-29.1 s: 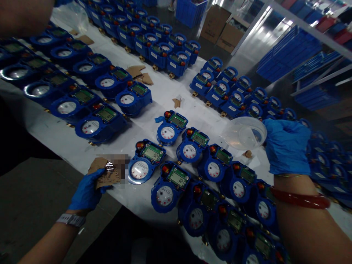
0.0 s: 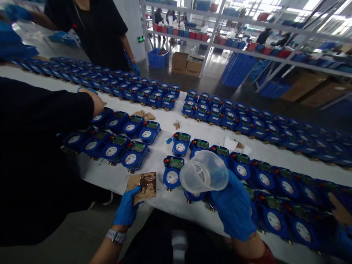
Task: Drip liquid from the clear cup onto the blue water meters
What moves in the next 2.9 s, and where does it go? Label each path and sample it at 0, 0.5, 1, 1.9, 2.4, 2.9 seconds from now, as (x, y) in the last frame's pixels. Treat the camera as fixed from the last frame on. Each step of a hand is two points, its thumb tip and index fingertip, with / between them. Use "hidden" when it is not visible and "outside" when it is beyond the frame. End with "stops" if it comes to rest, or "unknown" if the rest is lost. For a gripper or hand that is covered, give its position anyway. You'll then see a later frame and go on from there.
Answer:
clear plastic measuring cup: (204, 172) (195, 178) (186, 184) (181, 175) (179, 176) (183, 174)
stained brown cardboard piece: (142, 186) (149, 186) (146, 187) (136, 170) (149, 173) (147, 178)
left hand: (140, 187)/(138, 185) (143, 191)/(141, 186) (143, 190)/(143, 184) (128, 171)/(131, 166) (151, 178)/(152, 165) (144, 177)/(144, 173)

